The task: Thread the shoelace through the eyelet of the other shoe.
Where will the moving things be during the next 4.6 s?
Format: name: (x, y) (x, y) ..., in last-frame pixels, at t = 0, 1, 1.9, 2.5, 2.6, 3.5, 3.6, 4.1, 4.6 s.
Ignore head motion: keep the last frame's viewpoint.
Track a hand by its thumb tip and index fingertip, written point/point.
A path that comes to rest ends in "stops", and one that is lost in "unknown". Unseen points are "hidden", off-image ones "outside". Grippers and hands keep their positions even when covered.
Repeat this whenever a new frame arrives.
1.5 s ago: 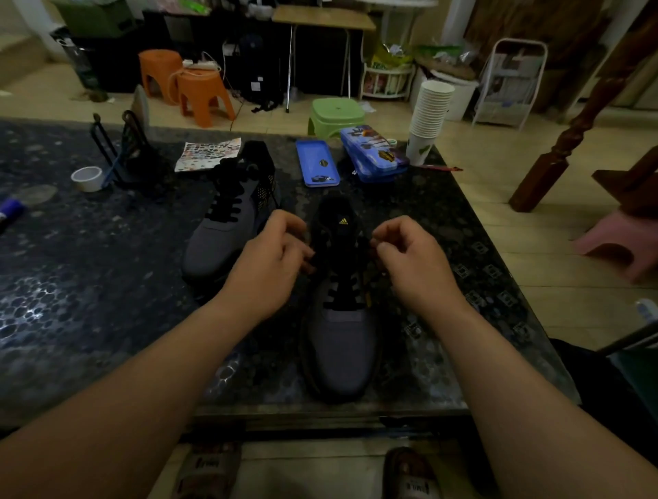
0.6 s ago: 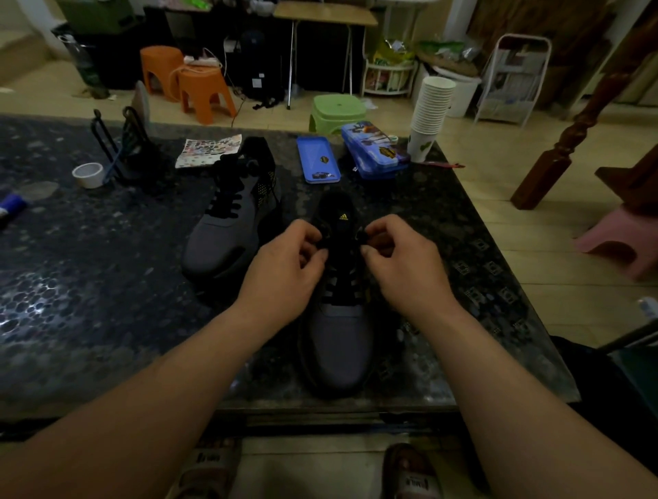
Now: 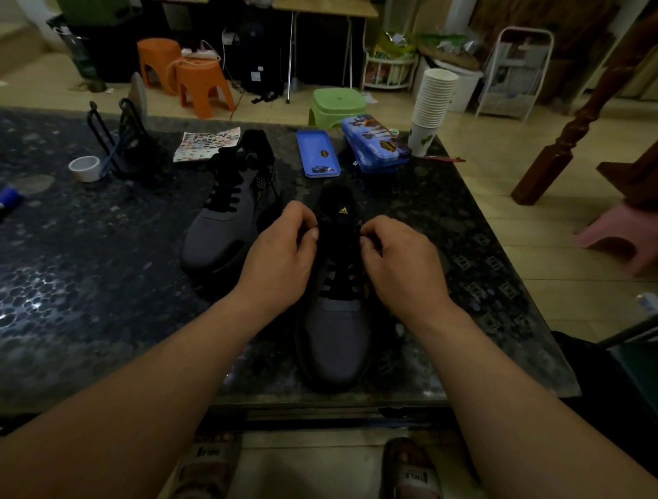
left hand: (314, 230)/(313, 230) (311, 215)/(305, 230) (273, 219)/(265, 220) (309, 226)/(310, 230) (295, 217)/(294, 223) (332, 233)/(320, 240) (336, 215)/(313, 237) (318, 219)/(318, 235) (346, 237)/(313, 233)
right hand: (362, 238)/(363, 235) (385, 224)/(379, 236) (414, 213)/(415, 219) (370, 231)/(369, 233) (382, 226)/(382, 233) (355, 234)/(366, 250) (362, 207)/(370, 244) (369, 218)/(371, 246) (350, 241)/(371, 238)

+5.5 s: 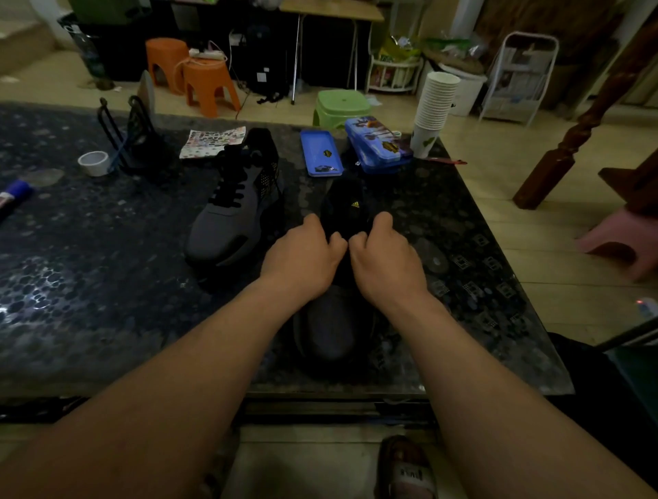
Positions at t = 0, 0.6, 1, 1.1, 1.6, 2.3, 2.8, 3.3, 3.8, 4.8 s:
left hand: (339, 230)/(320, 239) (353, 248)/(327, 242) (334, 251)/(321, 246) (328, 249)/(315, 244) (333, 249)/(322, 249) (343, 263)/(314, 264) (341, 263)/(316, 261) (342, 268)/(320, 266) (341, 273)/(319, 270) (338, 251)/(312, 255)
right hand: (360, 229)/(371, 234) (351, 245)/(372, 248) (345, 253)/(370, 241) (346, 253)/(369, 240) (344, 256)/(369, 243) (346, 262)/(375, 256) (352, 260)/(376, 256) (358, 255)/(376, 255) (350, 270)/(370, 265) (357, 264)/(376, 257)

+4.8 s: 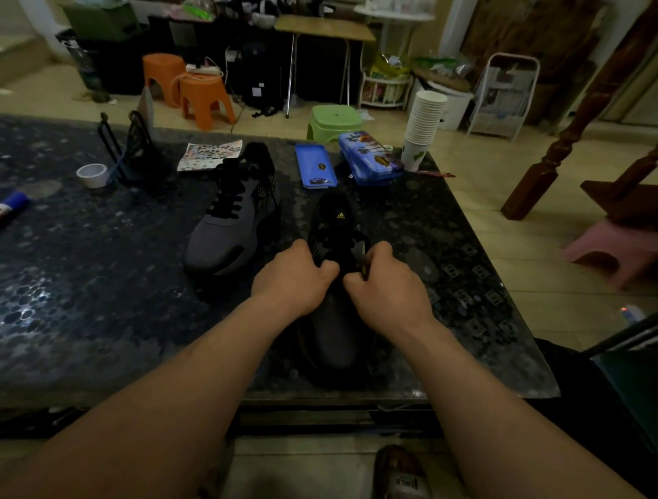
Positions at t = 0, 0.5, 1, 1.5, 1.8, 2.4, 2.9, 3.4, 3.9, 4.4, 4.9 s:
gray sneaker with black laces: (338, 286) (334, 283) (336, 284) (340, 283) (356, 276) (376, 246) stops
gray sneaker with black laces: (230, 214) (230, 214) (230, 214) (230, 214) (230, 214) (230, 214) (232, 209) (271, 280) (273, 285) stops
left hand: (333, 259)/(308, 263) (330, 243)/(316, 239) (339, 226)/(320, 228) (337, 236)/(324, 236) (354, 248)/(349, 242) (332, 227)/(340, 228) (238, 222)/(196, 211) (257, 300)/(243, 288) (263, 290)/(258, 288) (259, 279)/(261, 273) (258, 275)/(250, 271)
right hand: (351, 272)/(370, 265) (347, 246)/(363, 248) (345, 228)/(354, 238) (349, 238)/(357, 239) (366, 240)/(376, 226) (415, 230)/(418, 228) (250, 223)/(262, 223) (283, 296)/(298, 294) (286, 285)/(293, 289) (296, 279)/(297, 277) (297, 272)/(301, 277)

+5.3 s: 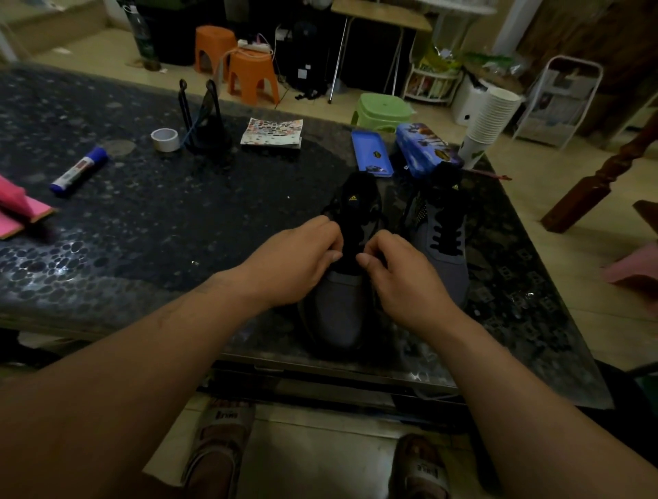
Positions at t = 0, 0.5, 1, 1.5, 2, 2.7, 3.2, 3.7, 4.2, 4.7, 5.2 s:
left hand: (340, 254)/(336, 254) (334, 247)/(335, 239) (339, 250)/(333, 243) (339, 248)/(345, 239) (340, 241)/(338, 239) (335, 247)/(335, 239) (330, 239)/(331, 244) (342, 231)/(336, 233) (339, 222)/(336, 226) (343, 232)/(342, 232) (339, 221)/(336, 222)
right hand: (360, 255)/(368, 261) (363, 251)/(366, 246) (362, 248)/(371, 245) (363, 249)/(360, 240) (358, 244)/(368, 245) (367, 246)/(371, 245) (368, 243)/(371, 258) (359, 226)/(368, 237) (365, 231)/(363, 239) (361, 228)/(367, 237) (373, 222)/(369, 234)

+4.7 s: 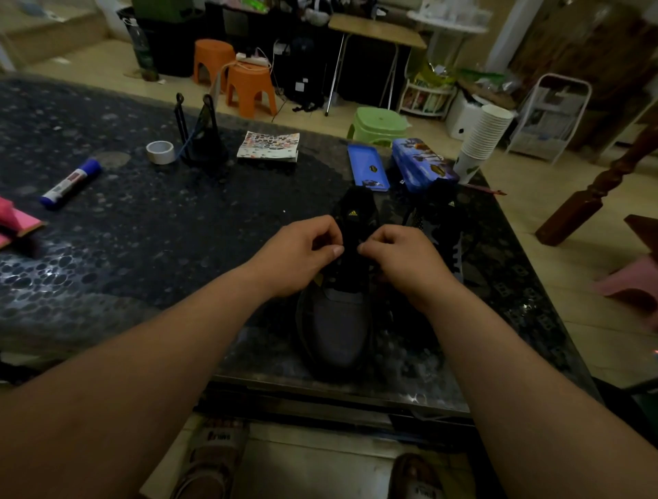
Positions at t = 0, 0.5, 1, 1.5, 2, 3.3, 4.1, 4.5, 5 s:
left hand: (339, 249)/(338, 249) (334, 238)/(332, 239) (330, 236)/(329, 239) (337, 242)/(332, 244) (337, 264)/(332, 265) (334, 216)/(333, 220) (328, 210)/(330, 214) (345, 233)/(342, 231) (339, 224)/(338, 221)
right hand: (357, 245)/(363, 255) (369, 240)/(365, 251) (374, 245)/(378, 253) (362, 247)/(368, 255) (367, 264)/(374, 268) (382, 228)/(377, 236) (381, 226)/(381, 234) (370, 228)/(375, 231) (372, 223)/(372, 224)

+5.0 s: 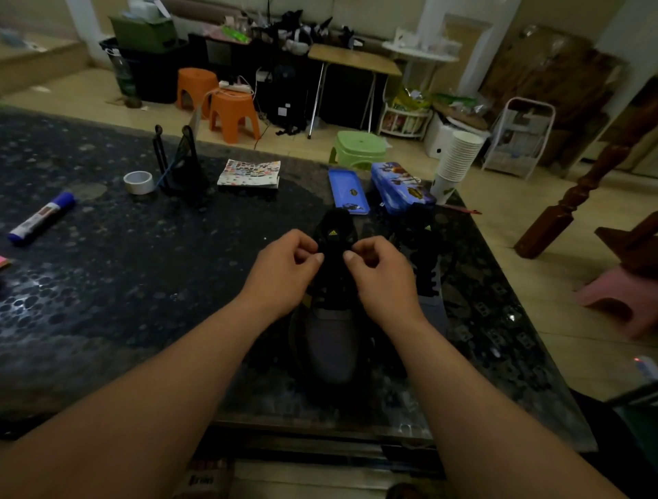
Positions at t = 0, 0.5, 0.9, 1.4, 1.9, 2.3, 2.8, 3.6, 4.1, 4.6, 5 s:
gray sneaker with black laces: (330, 301) (334, 298) (327, 306) (318, 308) (317, 309) (318, 311) (318, 309) (318, 309) (317, 302) (321, 302) (323, 301)
left hand: (320, 252)/(318, 250) (321, 249)/(319, 248) (314, 245)/(314, 247) (302, 257)/(301, 254) (298, 235)/(296, 235) (303, 235)/(305, 246) (287, 251)/(281, 254) (316, 238)/(293, 265) (310, 261)/(293, 273) (318, 262)/(300, 272) (319, 264)/(299, 272)
right hand: (352, 251)/(352, 252) (351, 248)/(354, 252) (353, 241)/(352, 253) (351, 237)/(351, 246) (356, 230)/(353, 241) (355, 235)/(350, 242) (349, 247)/(351, 253) (327, 237)/(343, 258) (345, 258)/(353, 282) (329, 266)/(349, 266) (334, 267)/(350, 269)

